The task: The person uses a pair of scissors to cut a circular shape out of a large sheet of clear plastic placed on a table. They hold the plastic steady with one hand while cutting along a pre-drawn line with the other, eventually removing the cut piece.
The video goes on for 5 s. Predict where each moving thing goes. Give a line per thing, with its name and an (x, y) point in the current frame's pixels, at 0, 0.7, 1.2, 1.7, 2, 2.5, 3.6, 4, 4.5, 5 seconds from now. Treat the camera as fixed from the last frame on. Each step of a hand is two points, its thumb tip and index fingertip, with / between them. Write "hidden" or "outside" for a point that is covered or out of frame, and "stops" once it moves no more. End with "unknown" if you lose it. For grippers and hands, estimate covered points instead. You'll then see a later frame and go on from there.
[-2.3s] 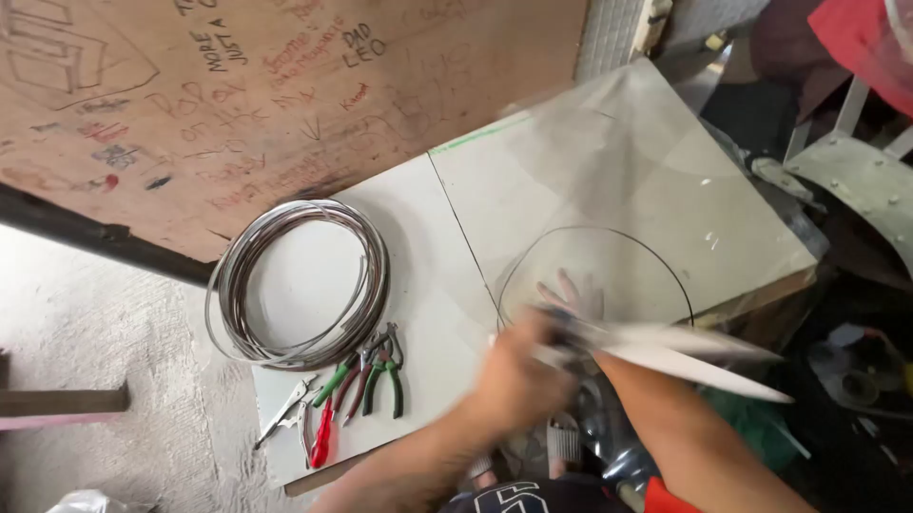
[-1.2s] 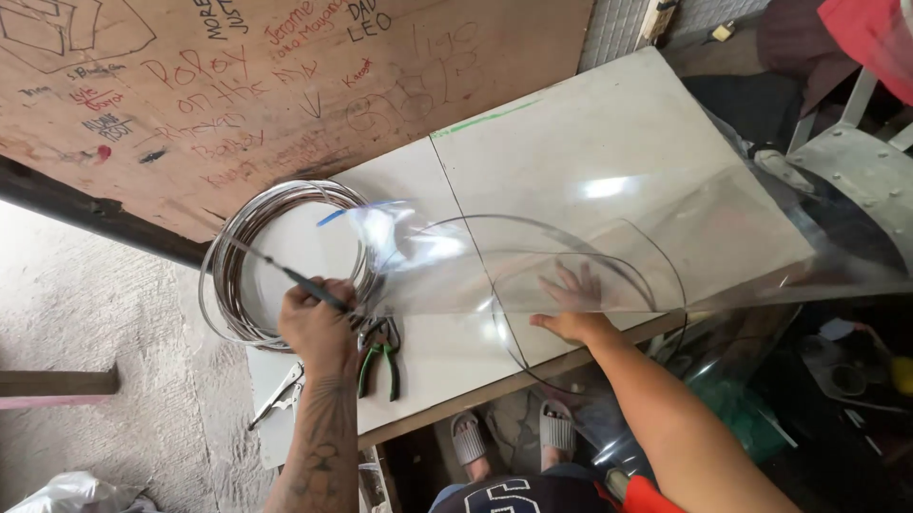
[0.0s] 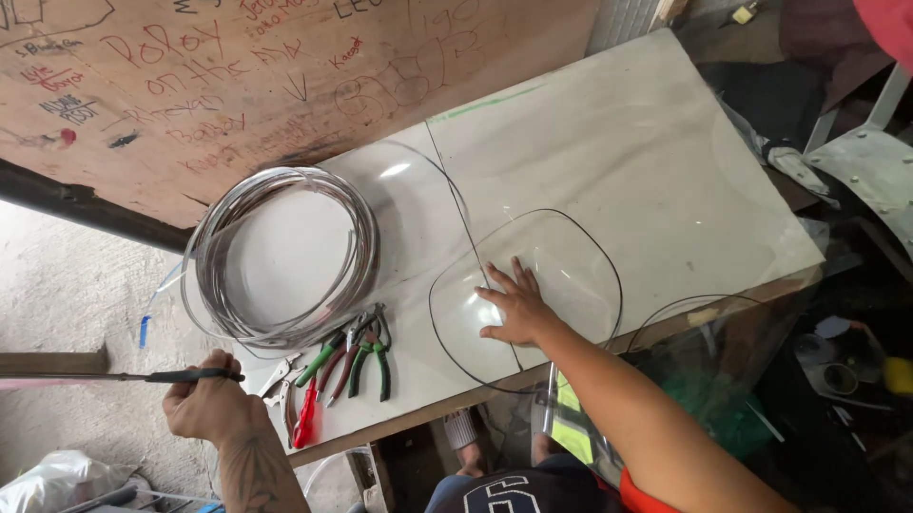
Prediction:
large dark-handled scissors: (128, 378) (470, 333) (512, 320) (481, 331) (475, 415) (491, 402) (491, 400) (496, 394) (495, 391) (500, 386)
clear plastic sheet with drawn circles: (528, 285) (534, 258) (531, 259) (525, 225) (521, 239) (520, 239) (526, 233) (521, 223) stops
left hand: (218, 352)/(189, 376) (482, 359)/(455, 332) (506, 358)/(488, 328) (491, 379)/(466, 374) (472, 465)/(451, 466) (487, 446)/(469, 439) (489, 437)/(464, 446) (484, 439)/(463, 438) (480, 436)/(462, 435) (484, 429)/(473, 428)
right hand: (482, 334)/(475, 291) (495, 298)/(491, 257) (600, 302)/(613, 279) (590, 298)/(611, 260) (606, 295)/(621, 259) (609, 302)/(620, 262) (605, 306)/(619, 262) stops

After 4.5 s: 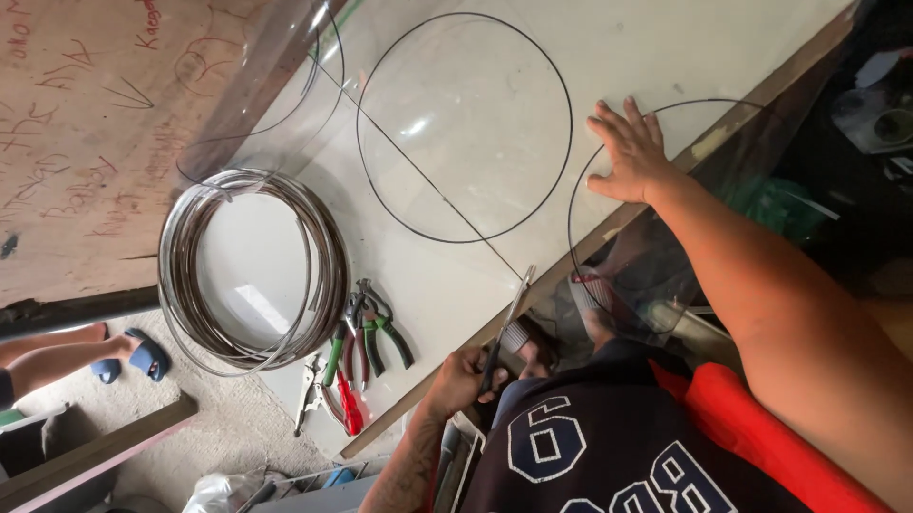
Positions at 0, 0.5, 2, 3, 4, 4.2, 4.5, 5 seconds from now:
large dark-handled scissors: (506, 321) (509, 314) (529, 266) (539, 246) (551, 218) (558, 206) (566, 192) (507, 325)
clear plastic sheet with drawn circles: (465, 128) (466, 131) (465, 125) (466, 120) stops
left hand: (507, 371)/(489, 377) (509, 362)/(498, 366) (531, 307)/(522, 316) (544, 281)/(526, 300) (561, 256)/(543, 267) (568, 244)/(550, 258) (579, 226)/(559, 241) (506, 365)/(485, 367)
right hand: (591, 179)/(590, 121) (592, 187)/(592, 121) stops

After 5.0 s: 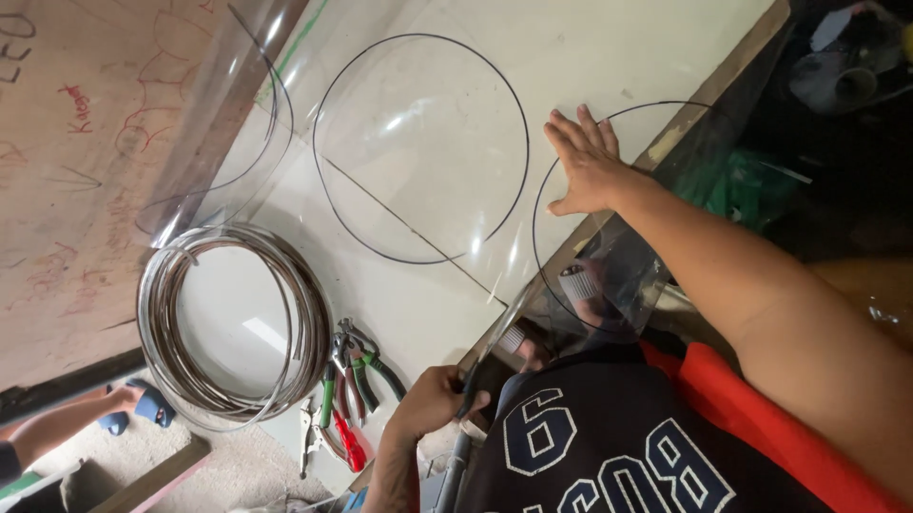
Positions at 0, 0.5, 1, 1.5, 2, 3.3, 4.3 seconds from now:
large dark-handled scissors: (485, 356) (509, 234) (460, 236) (409, 287) (481, 265) (449, 251) (480, 368)
clear plastic sheet with drawn circles: (421, 148) (422, 150) (396, 162) (391, 143) (357, 152) (435, 182) (434, 187)
left hand: (488, 398)/(468, 403) (528, 272)/(493, 258) (490, 267)/(454, 263) (449, 302)/(422, 308) (510, 293)/(470, 278) (477, 282)/(453, 282) (487, 422)/(471, 430)
right hand: (552, 211)/(546, 125) (550, 213)/(542, 153) (577, 234)/(586, 185) (540, 205)/(543, 149) (488, 211)/(478, 157) (537, 180)/(523, 122) (568, 211)/(551, 126)

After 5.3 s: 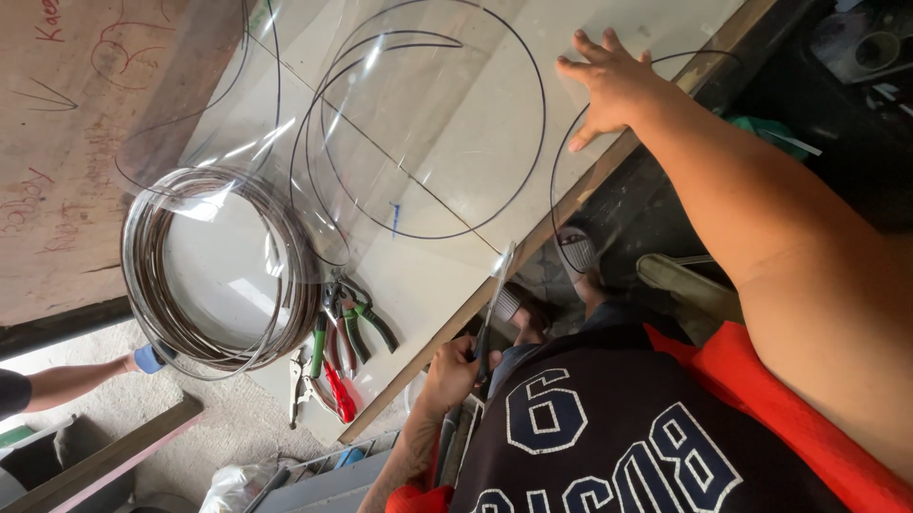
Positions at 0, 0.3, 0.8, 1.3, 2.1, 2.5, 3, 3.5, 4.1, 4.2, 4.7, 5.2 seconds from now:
large dark-handled scissors: (492, 306) (491, 309) (493, 306) (494, 299) (498, 290) (502, 277) (505, 257) (509, 243) (512, 237) (513, 235) (520, 226) (526, 216)
left hand: (500, 355)/(483, 367) (500, 355)/(481, 368) (499, 351)/(483, 365) (499, 345)/(486, 359) (503, 334)/(485, 347) (506, 319)/(491, 336) (509, 300)/(495, 311) (514, 286)/(499, 301) (517, 278)/(498, 300) (517, 278)/(494, 300) (529, 266)/(512, 286) (537, 257)/(517, 277)

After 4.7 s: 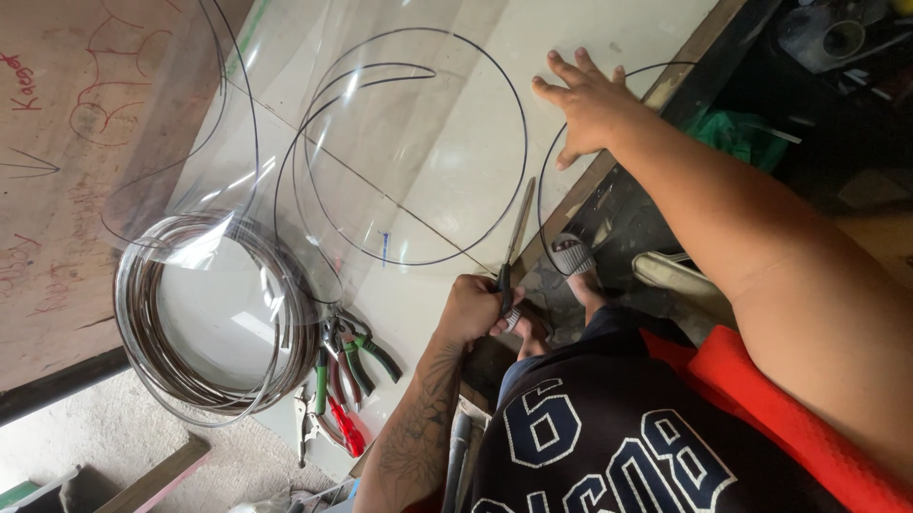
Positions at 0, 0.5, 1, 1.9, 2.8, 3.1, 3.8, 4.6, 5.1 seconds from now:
large dark-handled scissors: (512, 249) (517, 240) (525, 222) (513, 249) (515, 298) (518, 244) (480, 192) (374, 341) (215, 271)
clear plastic sheet with drawn circles: (415, 147) (415, 145) (416, 142) (419, 139) (416, 145) (388, 142) (417, 124) (380, 131) (419, 126)
left hand: (525, 289)/(510, 311) (532, 279)/(513, 302) (540, 261)/(526, 284) (526, 275)/(514, 301) (525, 323)/(499, 311) (523, 270)/(485, 242) (499, 230)/(446, 206) (413, 359)/(400, 372) (273, 279)/(249, 293)
right hand: (561, 169)/(535, 78) (561, 171)/(536, 78) (560, 171)/(536, 78) (564, 172)/(538, 73) (563, 171)/(532, 86) (493, 152)/(475, 99) (577, 181)/(589, 133) (510, 263)/(492, 234) (551, 306)/(540, 263)

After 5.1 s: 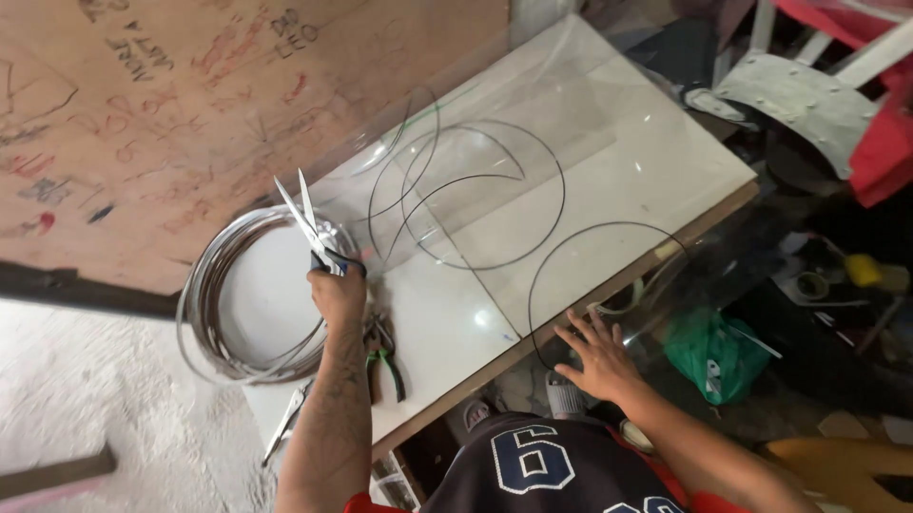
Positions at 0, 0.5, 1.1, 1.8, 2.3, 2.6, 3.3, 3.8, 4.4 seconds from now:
large dark-handled scissors: (317, 242) (369, 247) (307, 202) (466, 268) (314, 316) (367, 306) (390, 272) (226, 234) (265, 293)
clear plastic sheet with drawn circles: (506, 200) (532, 207) (550, 218) (531, 209) (549, 233) (583, 242) (603, 253) (561, 223) (540, 282)
left hand: (351, 267)/(326, 271) (410, 270)/(405, 275) (375, 242)/(358, 237) (498, 314)/(486, 304) (363, 322)/(363, 339) (405, 322)/(382, 336) (433, 304)/(415, 302) (327, 253)/(285, 239) (296, 334)/(274, 331)
right hand: (556, 367)/(557, 330) (508, 371)/(508, 314) (683, 407)/(664, 380) (599, 326)/(594, 297) (723, 371)/(695, 336) (775, 362)/(782, 329) (722, 380)/(726, 374) (739, 372)/(745, 342) (656, 420)/(669, 386)

